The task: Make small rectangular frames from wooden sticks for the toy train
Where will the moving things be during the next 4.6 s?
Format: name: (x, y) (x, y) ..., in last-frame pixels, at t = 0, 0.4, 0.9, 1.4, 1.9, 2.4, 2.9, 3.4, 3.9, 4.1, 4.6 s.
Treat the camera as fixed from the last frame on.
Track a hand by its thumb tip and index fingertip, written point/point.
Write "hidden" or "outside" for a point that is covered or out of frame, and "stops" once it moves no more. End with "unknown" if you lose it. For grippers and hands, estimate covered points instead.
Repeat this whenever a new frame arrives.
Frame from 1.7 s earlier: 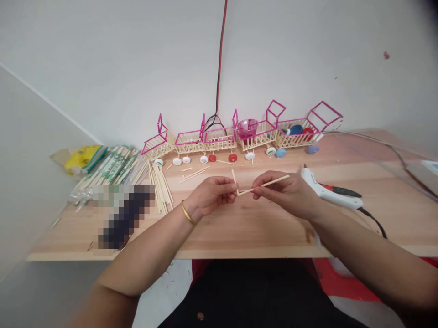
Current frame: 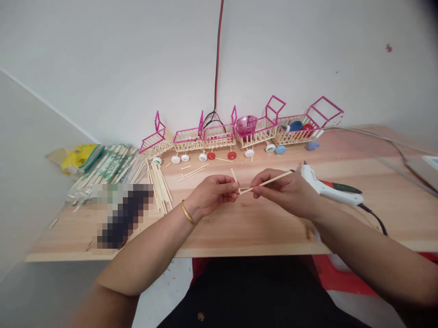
long wooden stick: (266, 182) (266, 182) (267, 183) (266, 182) (265, 182) (263, 181) (262, 179) (260, 177) stops
right hand: (255, 192)/(253, 191) (254, 191)/(252, 190) (253, 191)/(253, 190) (253, 191)/(253, 191) (253, 191)/(252, 191) (251, 190)/(250, 190) (251, 188)/(250, 189) (250, 185)/(250, 187) (249, 185)/(250, 188) (249, 184)/(250, 186) (250, 187)/(249, 182)

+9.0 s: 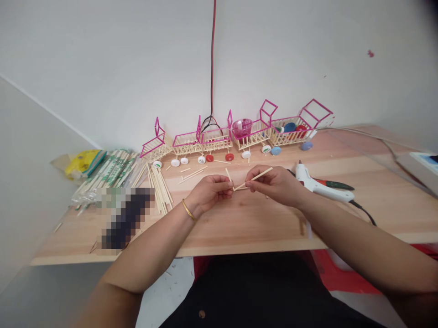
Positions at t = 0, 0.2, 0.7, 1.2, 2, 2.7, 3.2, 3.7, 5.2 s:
right hand: (247, 185)/(248, 186) (247, 185)/(247, 183) (249, 183)/(250, 178) (250, 181)/(250, 178) (250, 181)/(250, 178) (250, 181)/(251, 179) (249, 181)/(251, 179) (249, 181)/(250, 181) (252, 181)/(253, 176)

